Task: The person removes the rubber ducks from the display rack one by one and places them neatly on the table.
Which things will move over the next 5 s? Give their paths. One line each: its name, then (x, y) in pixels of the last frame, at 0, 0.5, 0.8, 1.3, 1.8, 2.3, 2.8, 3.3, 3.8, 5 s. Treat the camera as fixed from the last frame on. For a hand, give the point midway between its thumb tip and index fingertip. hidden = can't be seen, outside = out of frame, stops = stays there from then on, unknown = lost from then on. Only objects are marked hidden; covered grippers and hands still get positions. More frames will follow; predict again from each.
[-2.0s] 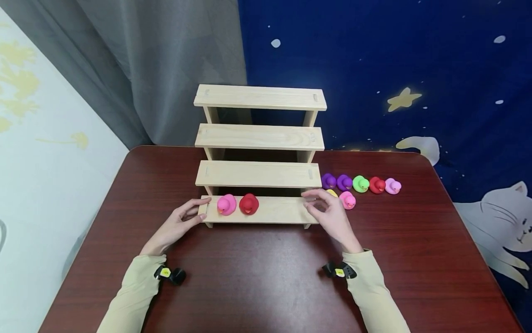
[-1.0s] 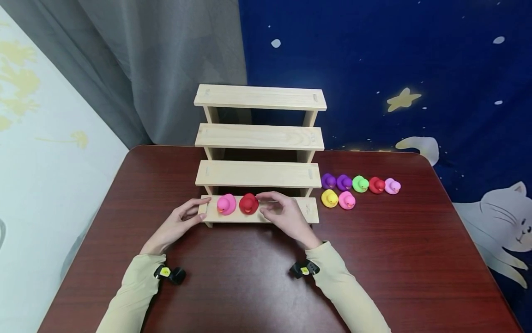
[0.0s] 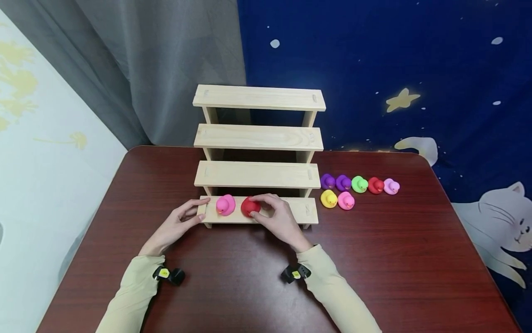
red rubber duck: (250, 207) (263, 208) (269, 206) (282, 205) (299, 205) (311, 205) (325, 204) (339, 201) (354, 200) (364, 203)
right hand: (245, 207) (259, 206) (267, 206) (281, 205) (299, 205) (311, 205) (325, 204) (341, 202) (355, 200) (366, 202)

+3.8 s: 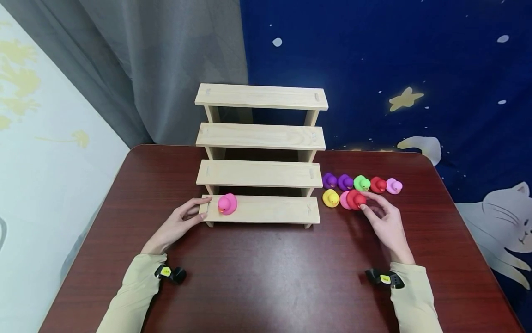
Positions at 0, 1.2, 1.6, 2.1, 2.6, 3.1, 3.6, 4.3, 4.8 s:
red rubber duck: (356, 200) (366, 203) stops
right hand: (358, 200) (368, 201) (366, 201) (368, 197) (365, 196) (349, 197) (332, 199) (297, 208) (276, 210)

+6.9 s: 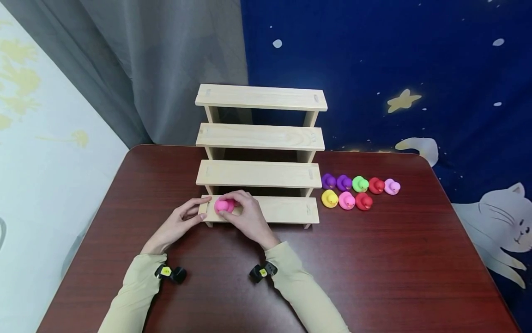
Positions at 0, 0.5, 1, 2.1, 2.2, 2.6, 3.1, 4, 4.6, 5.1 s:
pink rubber duck: (224, 206) (227, 207) (236, 207) (264, 206) (267, 206) (277, 206) (292, 205) (327, 202) (353, 199) (368, 200)
right hand: (214, 206) (219, 207) (229, 206) (260, 205) (263, 205) (274, 205) (290, 205) (326, 200) (354, 199) (371, 200)

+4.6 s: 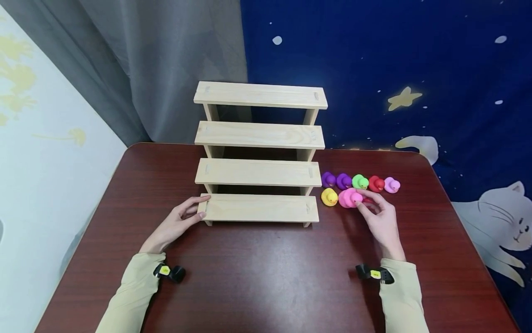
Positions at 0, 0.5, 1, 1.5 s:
pink rubber duck: (353, 198) (368, 198) (382, 197) hidden
right hand: (354, 197) (371, 199) (384, 197) unknown

